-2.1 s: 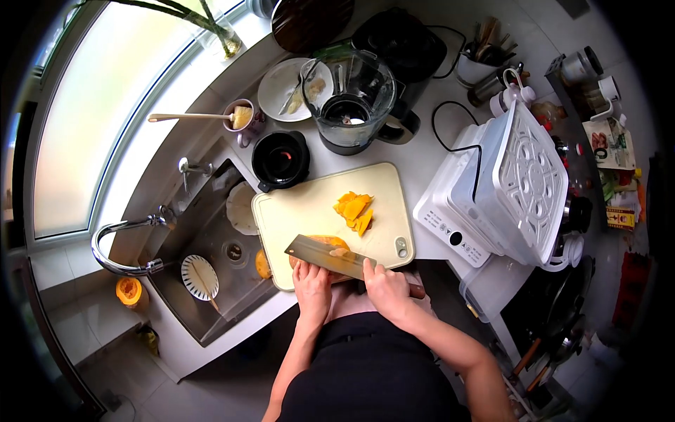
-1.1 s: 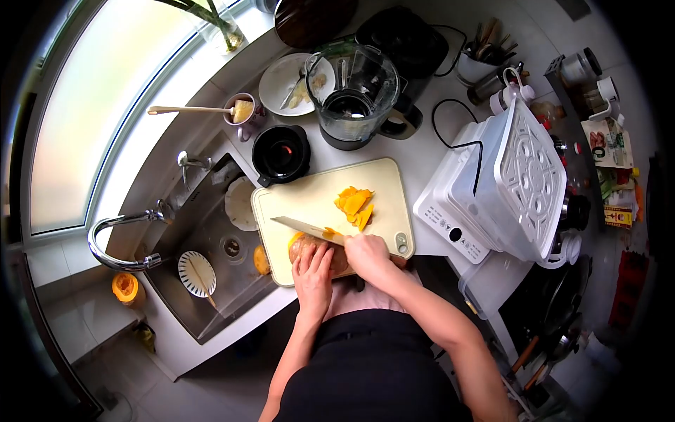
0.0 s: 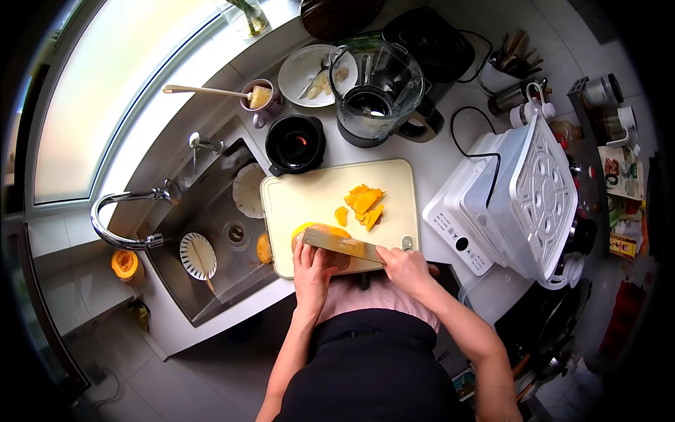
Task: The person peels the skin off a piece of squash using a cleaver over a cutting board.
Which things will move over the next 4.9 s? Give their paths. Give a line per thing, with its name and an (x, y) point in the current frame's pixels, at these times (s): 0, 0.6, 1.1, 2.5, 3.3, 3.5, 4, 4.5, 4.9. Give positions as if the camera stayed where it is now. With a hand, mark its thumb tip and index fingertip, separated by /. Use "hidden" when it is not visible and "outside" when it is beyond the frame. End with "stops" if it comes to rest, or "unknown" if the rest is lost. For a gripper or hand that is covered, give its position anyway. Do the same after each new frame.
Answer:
steel cleaver with wooden handle: (346, 246) (341, 253) (331, 247) (343, 255) (329, 255) (322, 249) (315, 239) (312, 226) (314, 226)
right hand: (386, 261)/(381, 250) (383, 267)/(377, 250) (373, 263)/(369, 246) (381, 273)/(378, 259) (369, 276)/(367, 257) (360, 271)/(360, 252) (351, 261)/(355, 249) (347, 252)/(349, 248) (349, 252)/(350, 248)

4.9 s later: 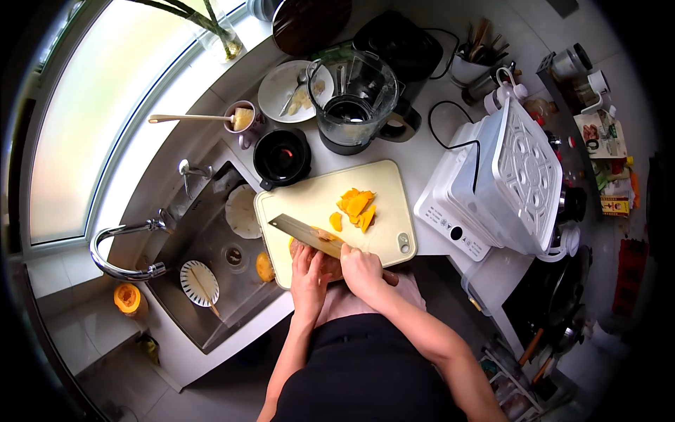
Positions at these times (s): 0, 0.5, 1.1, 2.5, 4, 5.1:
steel cleaver with wooden handle: (311, 236) (320, 221) (349, 225) (342, 239) (332, 258) (308, 237)
left hand: (326, 276)/(321, 250) (326, 275)/(322, 249) (338, 259)/(304, 232) (330, 280)/(291, 266) (337, 269)/(321, 249) (339, 263)/(305, 237)
right hand: (348, 257)/(349, 253) (347, 243)/(352, 244) (371, 247)/(371, 240) (366, 265)/(365, 255) (366, 271)/(359, 255) (346, 260)/(342, 240)

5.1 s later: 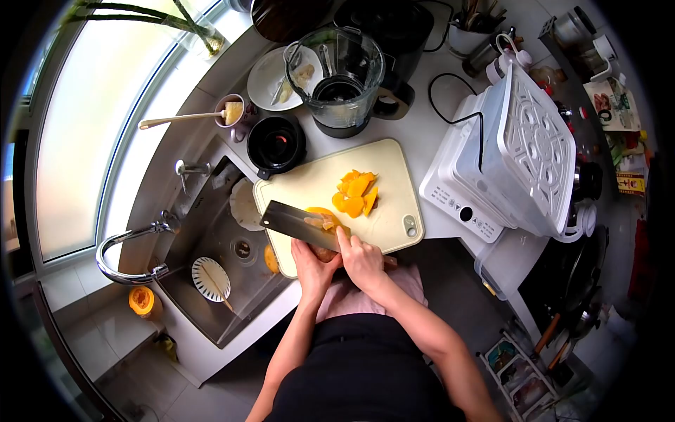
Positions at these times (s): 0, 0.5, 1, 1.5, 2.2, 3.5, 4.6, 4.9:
steel cleaver with wooden handle: (308, 227) (304, 221) (331, 200) (339, 225) (324, 215) (326, 245) (311, 250) (303, 242)
large piece of orange squash: (322, 233) (321, 234) (321, 236) (314, 241) (312, 245) (305, 243) stops
left hand: (341, 252)/(304, 228) (341, 253)/(301, 226) (335, 260)/(302, 221) (329, 261)/(283, 239) (297, 270)/(280, 262) (319, 268)/(306, 250) (314, 264)/(309, 250) (314, 262)/(308, 249)
right hand: (348, 248)/(343, 228) (344, 238)/(339, 220) (354, 226)/(351, 217) (368, 253)/(366, 241) (354, 239)/(353, 232) (373, 260)/(364, 243) (356, 265)/(351, 246) (346, 258)/(343, 241)

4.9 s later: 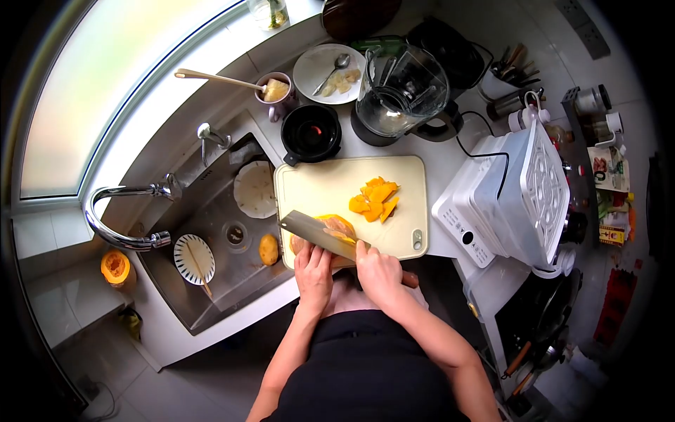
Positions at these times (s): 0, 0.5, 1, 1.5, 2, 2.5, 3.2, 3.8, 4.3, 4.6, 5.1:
steel cleaver with wooden handle: (324, 236) (327, 234) (323, 230) (328, 229) (330, 224) (365, 216) (364, 229) (370, 210) (363, 255) (358, 254) (347, 246)
large piece of orange squash: (324, 238) (327, 239) (328, 239) (332, 238) (336, 241) (337, 241) (337, 238) (346, 231) stops
left hand: (331, 259)/(328, 244) (330, 258)/(331, 241) (330, 261)/(332, 243) (336, 260)/(338, 244) (337, 261)/(341, 244) (336, 265)/(343, 241) (351, 249)/(316, 221) (352, 257)/(341, 205) (344, 252)/(346, 239) stops
right hand: (365, 259)/(364, 242) (364, 256)/(368, 245) (359, 251)/(363, 243) (365, 253)/(369, 241) (366, 248)/(371, 235) (395, 245)/(393, 237) (389, 252)/(388, 249) (393, 239)/(392, 235) (392, 285)/(395, 264) (389, 285)/(392, 265) (378, 278)/(384, 256)

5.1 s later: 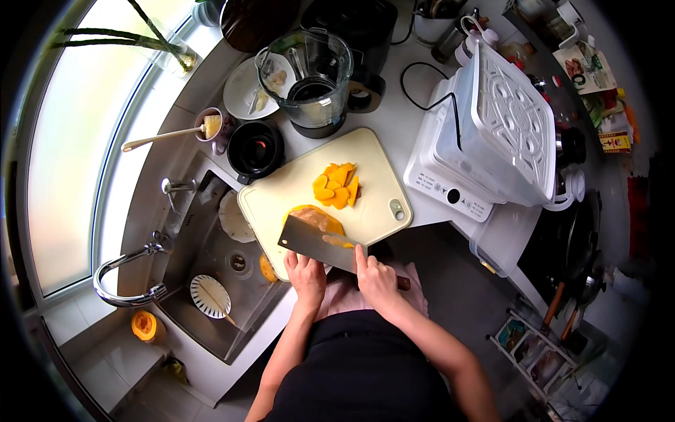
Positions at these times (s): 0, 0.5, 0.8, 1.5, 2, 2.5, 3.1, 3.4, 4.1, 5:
steel cleaver with wooden handle: (323, 246) (317, 239) (313, 232) (303, 222) (300, 214) (307, 208) (341, 209) (332, 218) (316, 223) (307, 215)
left hand: (317, 257)/(318, 243) (318, 254)/(319, 242) (318, 252)/(318, 241) (320, 251)/(319, 241) (322, 251)/(323, 239) (322, 252)/(324, 239) (336, 234)/(284, 227) (329, 239)/(285, 214) stops
right hand: (364, 267)/(362, 244) (359, 264)/(357, 243) (350, 256)/(350, 235) (342, 246)/(345, 229) (337, 241)/(342, 230) (341, 229)/(345, 222) (373, 237)/(371, 229) (366, 245)/(363, 230) (356, 248)/(353, 227) (343, 237)/(343, 217)

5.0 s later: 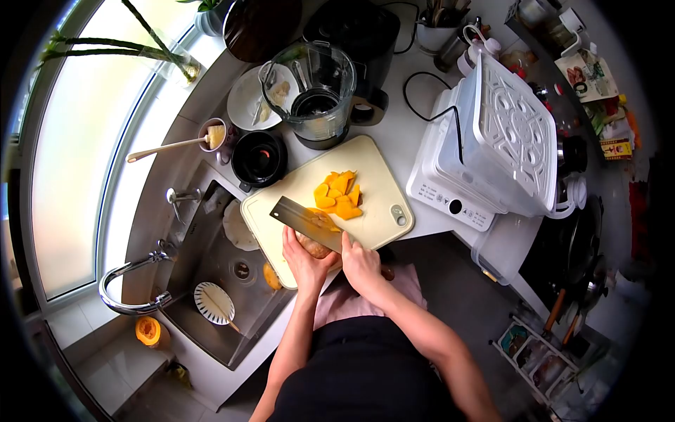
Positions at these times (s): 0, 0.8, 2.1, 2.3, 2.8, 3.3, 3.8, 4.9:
steel cleaver with wooden handle: (311, 226) (339, 200) (327, 206) (320, 209) (309, 219) (314, 257) (322, 257) (316, 214)
large piece of orange squash: (315, 233) (316, 235) (320, 244) (310, 241) (309, 249) (309, 256) (312, 252) (314, 251)
left hand: (334, 248)/(290, 225) (331, 253)/(291, 220) (343, 261)/(320, 246) (322, 256)/(312, 247) (304, 251)/(299, 241) (303, 250)/(307, 245) (304, 244)/(307, 239) (312, 252)/(305, 243)
right hand: (346, 248)/(347, 228) (368, 231)/(367, 223) (360, 224)/(362, 223) (358, 227)/(358, 224) (343, 242)/(343, 235) (366, 272)/(352, 251) (372, 277)/(362, 255) (358, 236)/(355, 230)

